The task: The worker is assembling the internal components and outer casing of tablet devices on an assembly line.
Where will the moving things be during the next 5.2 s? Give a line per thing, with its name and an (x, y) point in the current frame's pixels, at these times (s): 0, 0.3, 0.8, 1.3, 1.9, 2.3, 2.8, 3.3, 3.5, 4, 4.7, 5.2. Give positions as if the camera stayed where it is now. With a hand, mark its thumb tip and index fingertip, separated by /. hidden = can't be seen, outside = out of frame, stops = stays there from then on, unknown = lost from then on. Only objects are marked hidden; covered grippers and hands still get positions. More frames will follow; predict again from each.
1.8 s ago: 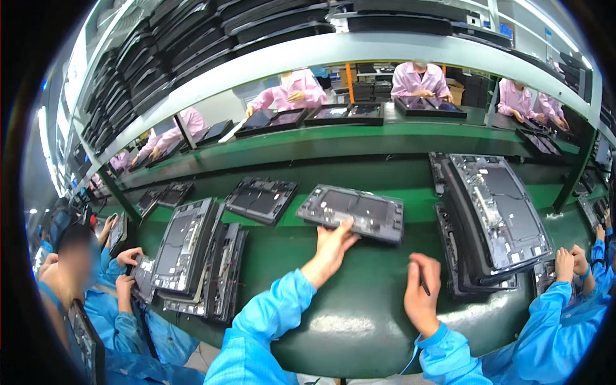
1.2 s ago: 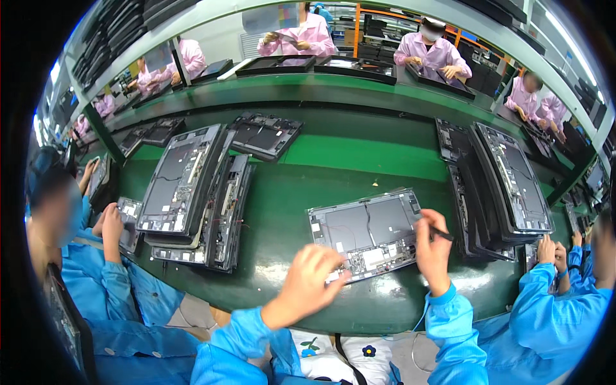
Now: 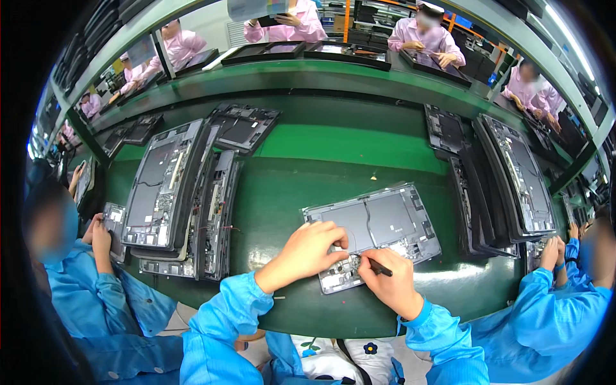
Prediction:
black pry stick tool: (378, 267) (381, 263) (381, 263) (359, 245) (353, 234) (357, 235) (339, 203) (343, 206) (343, 205) (355, 242) (365, 242) (366, 248)
left hand: (343, 254)/(339, 248) (328, 259)/(331, 252) (310, 280)/(324, 272) (320, 257)/(320, 246) (313, 247)/(316, 237) (315, 234)/(318, 230) (312, 234)/(313, 231) (310, 235)/(312, 231) (312, 235)/(313, 230) (319, 239)/(323, 228) (319, 259)/(330, 248) (322, 259)/(334, 249)
right hand: (363, 261)/(365, 256) (364, 258)/(365, 253) (364, 259)/(365, 255) (346, 231)/(346, 221) (343, 222)/(340, 213) (349, 225)/(343, 216) (328, 208)/(324, 205) (331, 218)/(328, 213) (333, 218)/(331, 212) (339, 243)/(338, 237) (346, 248)/(343, 245) (346, 249)/(344, 246)

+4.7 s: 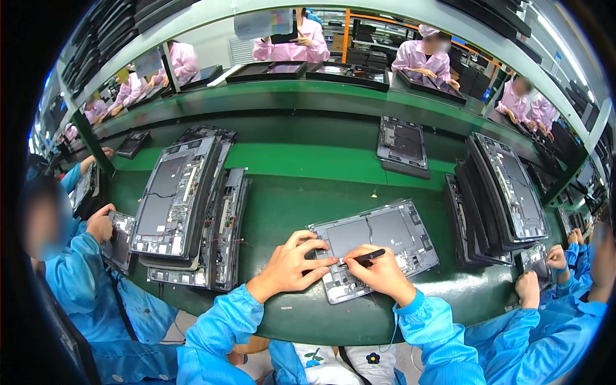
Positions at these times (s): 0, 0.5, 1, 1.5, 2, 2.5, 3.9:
open gray tablet chassis: (373, 249) (375, 250) (373, 250) (373, 250) (369, 248) (346, 201) (302, 141)
black pry stick tool: (367, 256) (368, 261) (367, 266) (388, 267) (380, 264) (412, 255) (397, 253)
left hand: (324, 272)/(334, 262) (327, 272)/(338, 262) (326, 276)/(337, 264) (326, 283)/(338, 271) (341, 243)/(335, 220) (334, 196)/(330, 199) (361, 150)/(344, 145)
right hand: (349, 261)/(346, 259) (350, 263)/(348, 259) (351, 269)/(350, 266) (370, 266)/(369, 263) (367, 264)/(367, 261) (396, 243)/(394, 239) (385, 244)/(384, 242)

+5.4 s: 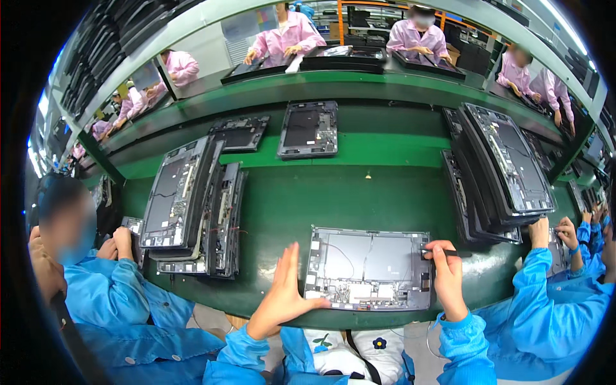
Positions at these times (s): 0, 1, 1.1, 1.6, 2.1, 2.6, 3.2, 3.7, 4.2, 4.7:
open gray tablet chassis: (368, 269) (373, 258) (374, 259) (371, 256) (370, 257) (373, 260) stops
black pry stick tool: (447, 252) (374, 298) (375, 296) (381, 277) (384, 272) (384, 279) (386, 275) (341, 265) (342, 265) (350, 266)
left hand: (328, 304)/(295, 245) (343, 285)/(342, 278) (345, 284)/(343, 278) (346, 279)/(346, 272) (318, 275)/(319, 265) (319, 293)/(326, 285) (318, 291)/(326, 283) (313, 278)/(321, 270) (316, 275)/(325, 259) (314, 276)/(322, 262)
right hand: (436, 245)/(426, 249) (360, 290)/(360, 284) (362, 287)/(363, 283) (366, 276)/(367, 274) (365, 274)/(366, 272) (366, 279)/(366, 275) (366, 277)/(366, 272) (340, 253)/(329, 245) (346, 256)/(336, 249) (350, 255)/(341, 248)

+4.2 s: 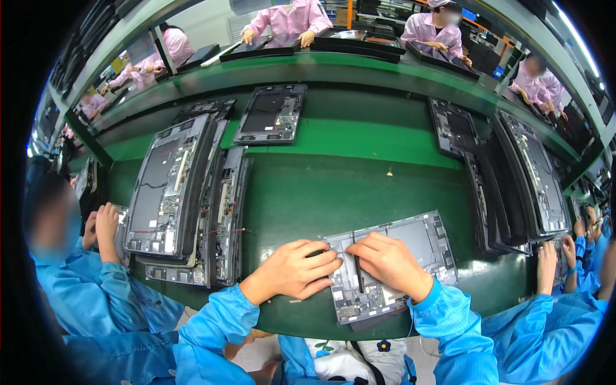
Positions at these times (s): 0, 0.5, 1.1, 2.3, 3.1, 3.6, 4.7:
black pry stick tool: (358, 269) (367, 271) (366, 241) (383, 277) (387, 276) (384, 279) (373, 320)
left hand: (328, 280)/(340, 263) (326, 281)/(336, 266) (320, 278)/(333, 266) (335, 284)/(348, 266) (331, 288)/(347, 278) (331, 289)/(345, 279) (336, 296)/(350, 285)
right hand: (362, 260)/(352, 252) (367, 259)/(358, 251) (348, 250)/(346, 243) (362, 278)/(361, 273) (363, 282)/(361, 279) (361, 284)/(359, 278) (358, 298)/(360, 295)

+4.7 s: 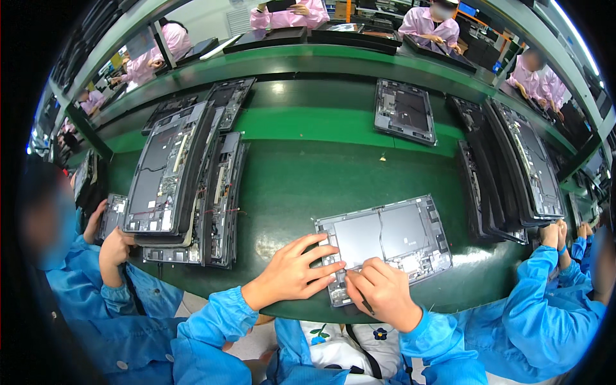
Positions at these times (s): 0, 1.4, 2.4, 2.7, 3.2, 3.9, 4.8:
open gray tablet chassis: (383, 248) (384, 249) (274, 102) (284, 106) stops
open gray tablet chassis: (404, 111) (404, 111) (404, 111) (404, 111) (397, 95) (393, 237) (385, 247)
black pry stick tool: (366, 303) (397, 286) (417, 212) (419, 213) (428, 209) (431, 218) (463, 241)
left hand: (329, 278)/(344, 267) (330, 279)/(345, 267) (257, 95)/(249, 102) (316, 94)/(299, 98) (362, 101)/(335, 86) (362, 284)/(328, 240) (333, 284)/(346, 266)
right hand: (351, 280)/(353, 277) (380, 273)/(382, 274) (405, 205)/(405, 203) (405, 206)/(404, 205) (416, 195)/(412, 194) (422, 197)/(412, 195) (454, 218)/(435, 226)

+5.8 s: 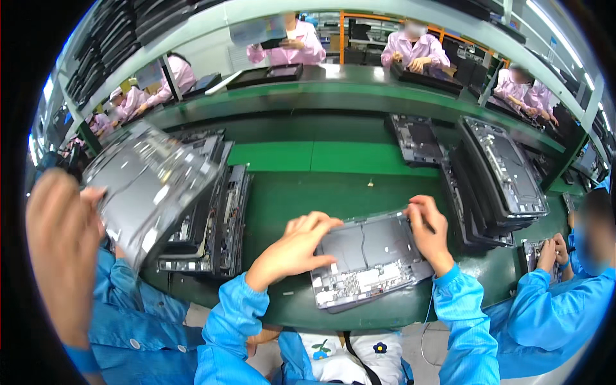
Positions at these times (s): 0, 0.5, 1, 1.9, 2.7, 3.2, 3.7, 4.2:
black pry stick tool: (427, 226) (381, 292) (378, 299) (378, 286) (377, 286) (348, 258) (350, 256) (356, 252)
left hand: (333, 259)/(334, 233) (337, 280)/(336, 276) (338, 278)/(336, 275) (320, 291)/(326, 283) (306, 298)/(320, 289) (305, 269)/(310, 261) stops
right hand: (410, 208)/(410, 204) (354, 284)/(353, 278) (353, 286)/(352, 279) (357, 276)/(360, 277) (356, 277)/(358, 278) (332, 249)/(332, 239) (335, 246)/(337, 240) (342, 246)/(343, 240)

